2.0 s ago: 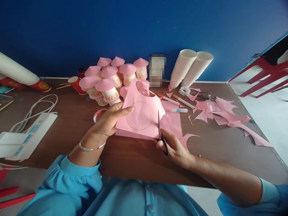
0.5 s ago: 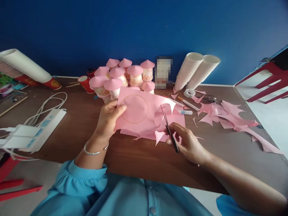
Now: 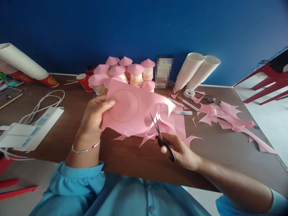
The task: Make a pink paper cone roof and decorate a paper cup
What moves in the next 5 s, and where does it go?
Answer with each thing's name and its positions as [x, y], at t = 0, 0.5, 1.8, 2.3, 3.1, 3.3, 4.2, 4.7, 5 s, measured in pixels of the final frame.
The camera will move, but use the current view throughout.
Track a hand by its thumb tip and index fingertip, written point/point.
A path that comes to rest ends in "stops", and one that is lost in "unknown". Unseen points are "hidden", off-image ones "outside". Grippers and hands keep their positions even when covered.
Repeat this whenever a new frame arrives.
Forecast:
pink paper with drawn circle: [128, 108] [146, 118] [143, 118] [143, 118] [143, 119] [143, 120] [143, 120] stops
left hand: [118, 100]/[120, 99] [139, 112]/[130, 120] [138, 113]/[129, 120] [138, 113]/[125, 119] [139, 114]/[127, 121] [140, 115]/[129, 121] [139, 115]/[129, 121] [139, 115]/[127, 121] [138, 114]/[126, 121]
right hand: [157, 148]/[160, 149] [159, 142]/[159, 146] [156, 141]/[159, 149] stops

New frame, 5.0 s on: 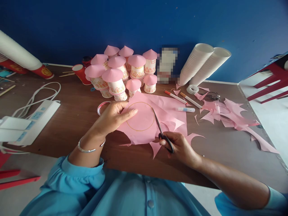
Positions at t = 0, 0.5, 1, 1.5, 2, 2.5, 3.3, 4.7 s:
pink paper with drawn circle: [141, 118] [140, 120] [140, 121] [140, 122] [140, 123] [142, 126] stops
left hand: [139, 110]/[125, 117] [139, 112]/[120, 117] [139, 114]/[120, 115] [138, 114]/[120, 116] [138, 115]/[120, 117] [140, 117]/[123, 119] [142, 116]/[125, 120] [142, 118]/[125, 120]

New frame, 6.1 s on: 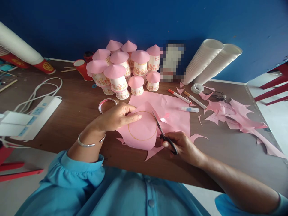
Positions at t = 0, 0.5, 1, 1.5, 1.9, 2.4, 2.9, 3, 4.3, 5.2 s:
pink paper with drawn circle: [143, 126] [142, 126] [142, 127] [142, 126] [143, 126] [143, 125] [142, 124] [142, 124] [158, 108] [162, 106]
black-handled scissors: [163, 135] [163, 135] [163, 136] [164, 135] [165, 135] [165, 134] [165, 134] [165, 134] [173, 124] [177, 127]
left hand: [142, 116]/[124, 117] [141, 115]/[124, 117] [141, 115]/[124, 117] [142, 114]/[124, 116] [143, 113]/[125, 114] [143, 113]/[125, 113] [144, 112]/[125, 111] [144, 112]/[125, 111] [168, 152]/[174, 148] [149, 108]/[162, 115]
right hand: [159, 142]/[166, 150] [161, 143]/[169, 151] [160, 143]/[171, 150] [161, 143]/[172, 149] [160, 144]/[172, 150] [162, 142]/[173, 148] [162, 142]/[172, 149] [162, 142]/[172, 149] [169, 131]/[174, 139] [170, 136]/[174, 141]

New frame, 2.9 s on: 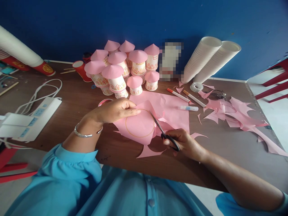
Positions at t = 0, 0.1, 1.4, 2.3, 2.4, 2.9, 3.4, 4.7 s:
pink paper with drawn circle: [140, 124] [140, 123] [156, 107] [160, 105] [159, 106] [151, 99] [154, 108] [154, 113]
black-handled scissors: [164, 133] [164, 133] [172, 123] [175, 126] [173, 126] [173, 130] [173, 131] [176, 127]
left hand: [142, 112]/[123, 111] [142, 112]/[123, 111] [165, 151]/[171, 146] [147, 108]/[161, 114] [148, 104]/[159, 111] [159, 107]/[155, 106] [158, 113]/[155, 120] [159, 127]/[163, 121]
right hand: [160, 141]/[171, 148] [161, 141]/[171, 148] [167, 130]/[172, 139] [168, 135]/[173, 140] [166, 135]/[172, 140] [167, 141]/[169, 143] [173, 140]/[164, 141] [174, 135]/[166, 134]

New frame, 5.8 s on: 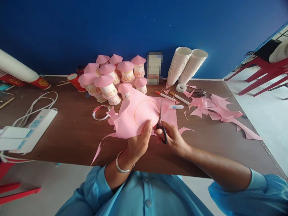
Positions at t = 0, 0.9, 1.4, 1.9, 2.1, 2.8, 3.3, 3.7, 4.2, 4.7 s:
pink paper with drawn circle: [142, 114] [140, 113] [139, 112] [137, 113] [137, 112] [135, 112] [134, 111] [132, 111] stops
black-handled scissors: [160, 123] [160, 123] [159, 123] [158, 124] [158, 124] [157, 125] [157, 126] [156, 127] stops
right hand: [154, 130]/[158, 134] [154, 130]/[159, 135] [153, 130]/[159, 136] [152, 130]/[160, 137] [151, 130]/[160, 137] [151, 132]/[160, 138] [150, 132]/[161, 139] [150, 133]/[161, 140] [150, 134]/[162, 141] [149, 136]/[162, 142]

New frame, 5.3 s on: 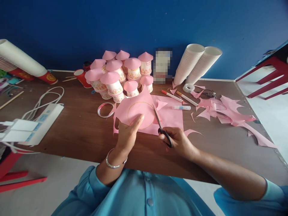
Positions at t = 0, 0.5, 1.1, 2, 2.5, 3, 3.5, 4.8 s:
pink paper with drawn circle: [139, 111] [141, 113] [140, 112] [139, 113] [138, 113] [137, 113] [137, 113] [135, 115]

